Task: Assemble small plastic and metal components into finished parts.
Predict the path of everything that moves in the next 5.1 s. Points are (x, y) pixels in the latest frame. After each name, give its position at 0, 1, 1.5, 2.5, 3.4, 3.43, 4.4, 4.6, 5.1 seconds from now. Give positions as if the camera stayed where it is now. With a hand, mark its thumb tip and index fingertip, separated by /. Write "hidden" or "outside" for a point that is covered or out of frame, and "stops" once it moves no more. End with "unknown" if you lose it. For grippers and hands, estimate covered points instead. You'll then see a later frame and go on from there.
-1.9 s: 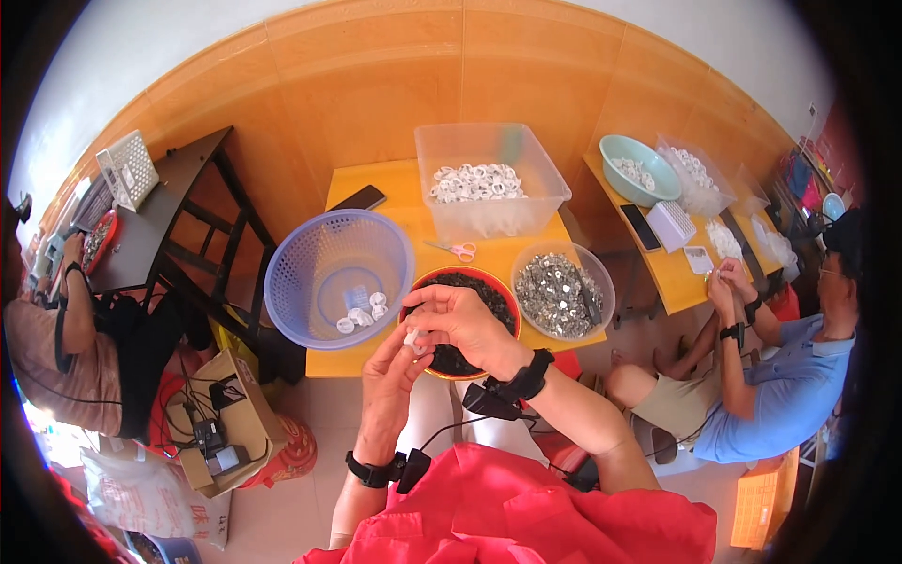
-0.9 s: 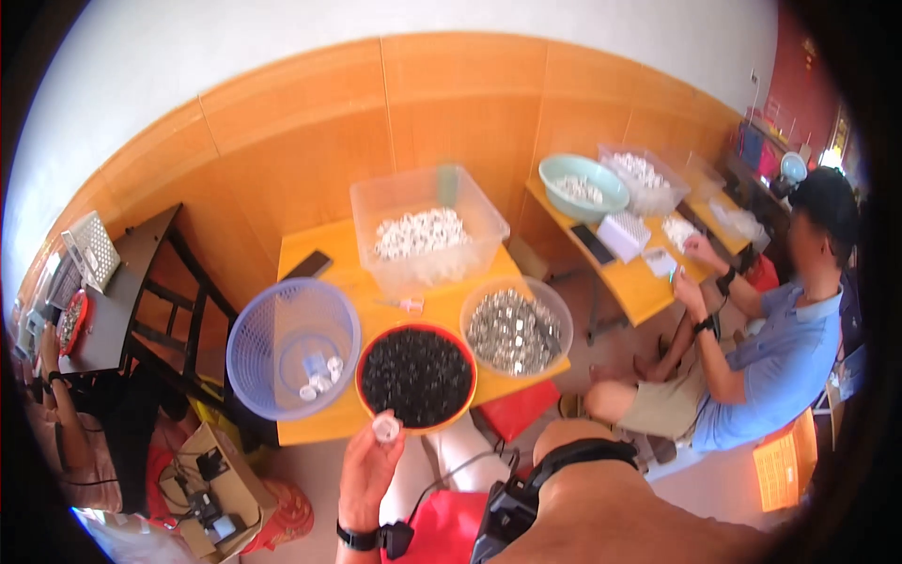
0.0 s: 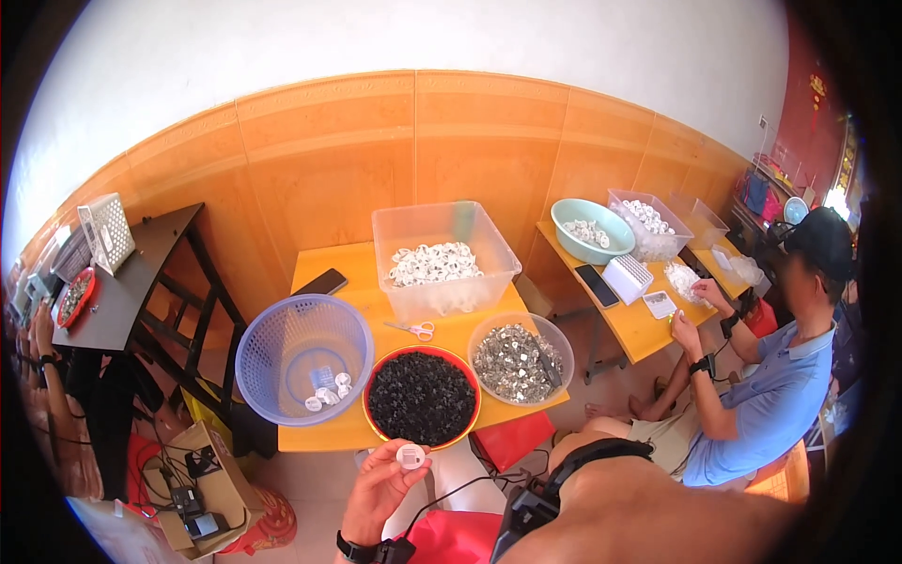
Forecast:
white round plastic housing: (410, 457) (415, 466) (371, 455) (399, 450) (412, 451) (414, 451) (410, 454) (412, 454) (425, 449)
small metal contact: hidden hidden hidden hidden hidden hidden (519, 373) (516, 371) (431, 446)
left hand: (394, 464)/(407, 442) (413, 482)/(411, 450) (369, 470)/(363, 440) (386, 456)/(394, 435) (399, 455)/(408, 437) (401, 454)/(409, 437) (397, 458)/(406, 441) (402, 459)/(409, 441) (417, 461)/(418, 439)
right hand: (631, 522)/(612, 511) (686, 531)/(674, 520) (473, 378)/(478, 376) (439, 411)/(438, 403) (533, 373)/(529, 369) (531, 373)/(527, 369) (519, 378)/(516, 371) (515, 379)/(515, 369) (443, 457)/(437, 441)

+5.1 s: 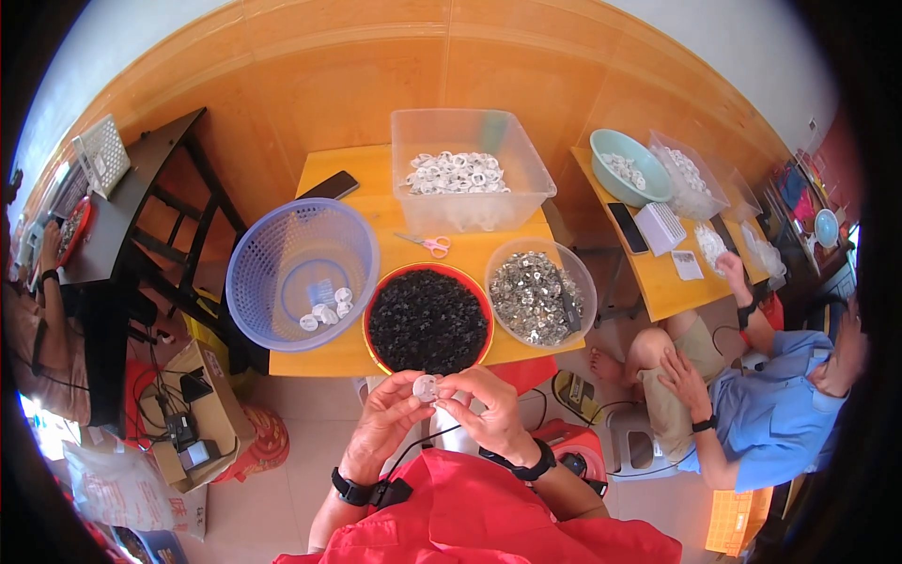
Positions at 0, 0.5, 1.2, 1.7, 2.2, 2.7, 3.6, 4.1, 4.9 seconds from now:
white round plastic housing: (426, 388) (429, 396) (432, 397) (437, 391) (445, 393) (437, 399) (419, 396) (386, 394) (392, 398)
left hand: (416, 400)/(419, 374) (413, 399)/(421, 382) (427, 404)/(429, 388) (433, 400)/(433, 386) (436, 403)/(440, 385) (427, 400)/(434, 386) (416, 398)/(417, 388) (388, 391)/(389, 384) (391, 396)/(393, 389)
right hand: (444, 399)/(440, 382) (438, 401)/(431, 391) (443, 398)/(442, 392) (441, 393)/(447, 378) (447, 395)/(446, 385) (446, 397)/(443, 389) (426, 398)/(427, 394) (451, 364)/(452, 359) (442, 343)/(441, 339)

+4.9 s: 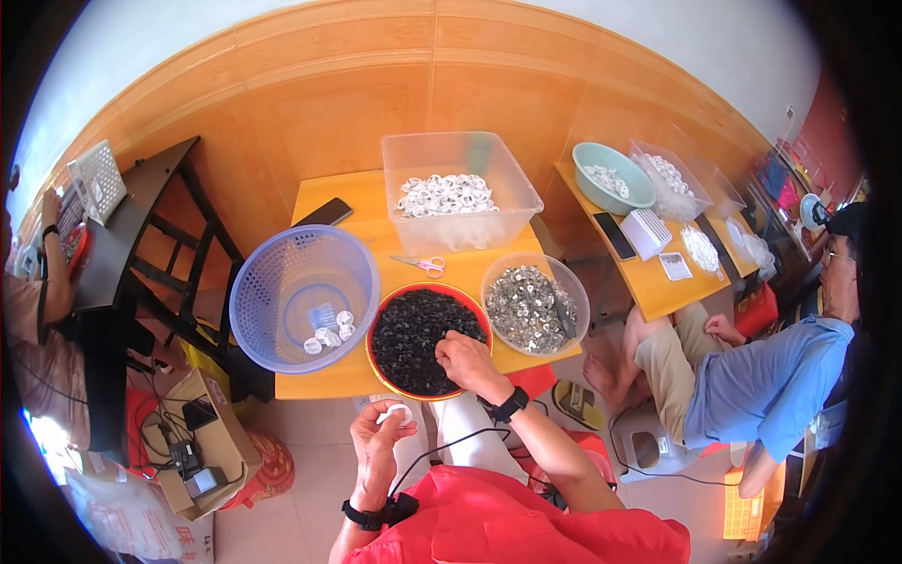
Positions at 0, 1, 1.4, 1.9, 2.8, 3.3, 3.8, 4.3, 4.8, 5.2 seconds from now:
white round plastic housing: (399, 415) (404, 416) (406, 417) (409, 415) (419, 415) stops
small black plastic insert: (438, 355) (450, 363) (454, 360) (444, 363) (423, 409) hidden hidden hidden hidden hidden
right hand: (443, 360)/(442, 356) (456, 364)/(455, 356) (460, 360)/(461, 353) (451, 366)/(449, 356) (430, 412)/(429, 404) (433, 409)/(433, 404) (434, 405)/(436, 400) (430, 408)/(433, 401) (425, 416)/(428, 409) (425, 416)/(428, 406)

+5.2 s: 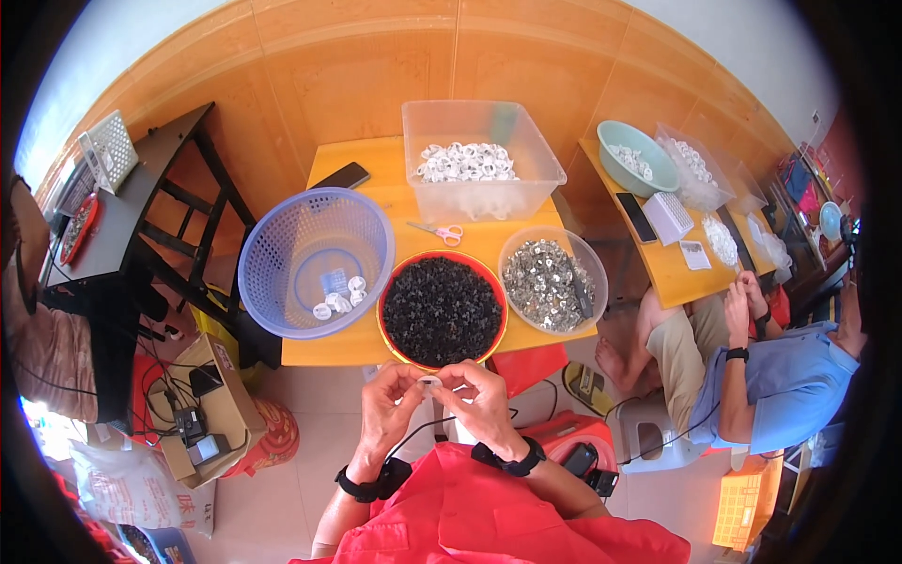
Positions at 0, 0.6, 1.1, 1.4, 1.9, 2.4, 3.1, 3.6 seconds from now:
white round plastic housing: (430, 384) (435, 385) (440, 391) (439, 389) (437, 387) (437, 390) (482, 173) hidden
left hand: (422, 385)/(424, 378) (427, 390)/(428, 386) (431, 391)/(431, 389) (432, 396)/(426, 389) (427, 398)/(425, 399) (427, 399)/(421, 401) (387, 379)/(375, 363) (341, 353)/(328, 318)
right hand: (434, 389)/(438, 378) (435, 387)/(439, 382) (441, 389)/(449, 391) (445, 394)/(453, 391) (442, 396)/(452, 389) (443, 399)/(455, 393) (485, 194)/(481, 189) (358, 282)/(346, 281)

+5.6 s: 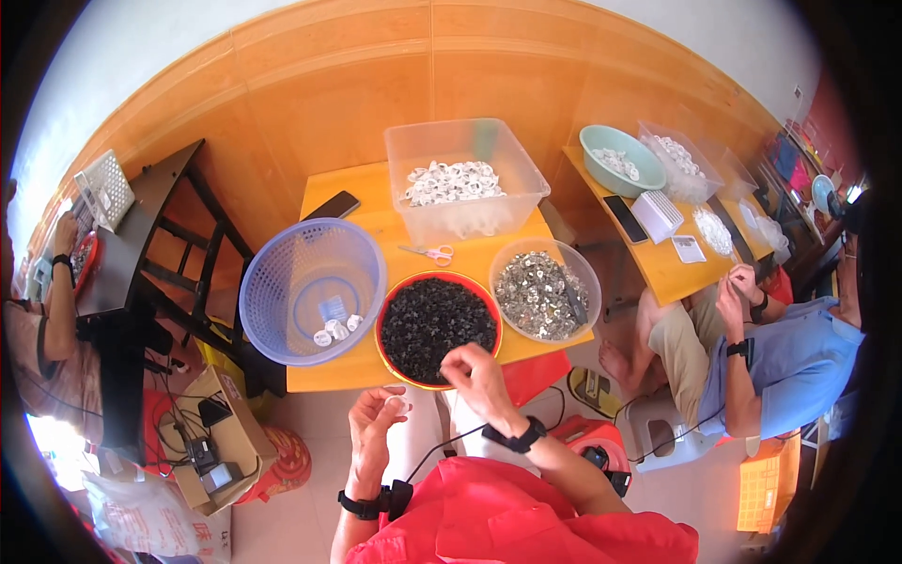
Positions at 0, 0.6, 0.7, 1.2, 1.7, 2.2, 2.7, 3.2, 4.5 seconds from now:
white round plastic housing: (396, 406) (396, 405) (395, 405) (399, 406) (399, 404) (410, 401) (425, 393) (433, 394) (440, 407)
small metal contact: hidden hidden hidden (514, 317) (527, 305) (496, 338) (467, 357) (463, 369) (442, 403)
left hand: (400, 401)/(398, 398) (396, 400)/(399, 393) (396, 401)/(402, 390) (400, 402)/(406, 392) (401, 401)/(407, 393) (410, 395)/(417, 386) (407, 389)/(425, 376) (416, 395)/(430, 379) (425, 402)/(438, 390)
right hand: (442, 373)/(445, 366) (441, 351)/(440, 347) (460, 339)/(458, 333) (518, 316)/(524, 314) (529, 304)/(528, 306) (508, 331)/(504, 335) (480, 351)/(473, 352) (474, 368)/(468, 359) (447, 413)/(449, 404)

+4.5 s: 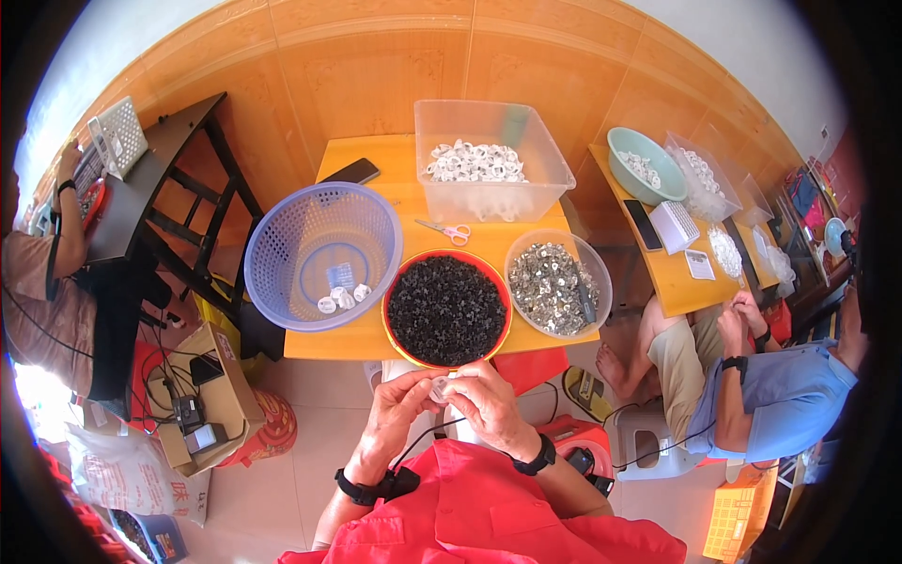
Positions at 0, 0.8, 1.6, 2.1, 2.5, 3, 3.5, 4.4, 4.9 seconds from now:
white round plastic housing: (441, 389) (444, 392) (449, 380) (449, 380) (447, 383) (439, 387) (438, 387) (361, 380) (364, 384)
left hand: (426, 382)/(440, 371) (433, 387)/(445, 377) (440, 385)/(451, 370) (429, 376)/(445, 368) (443, 390)/(450, 374) (436, 391)/(440, 374) (435, 389)/(441, 373) (358, 380)/(362, 370) (361, 384)/(366, 375)
right hand: (448, 396)/(451, 386) (452, 400)/(453, 392) (452, 388)/(457, 385) (467, 378)/(463, 368) (454, 385)/(453, 378) (447, 393)/(447, 386) (447, 389)/(449, 384) (386, 289)/(387, 286) (431, 262)/(434, 263)

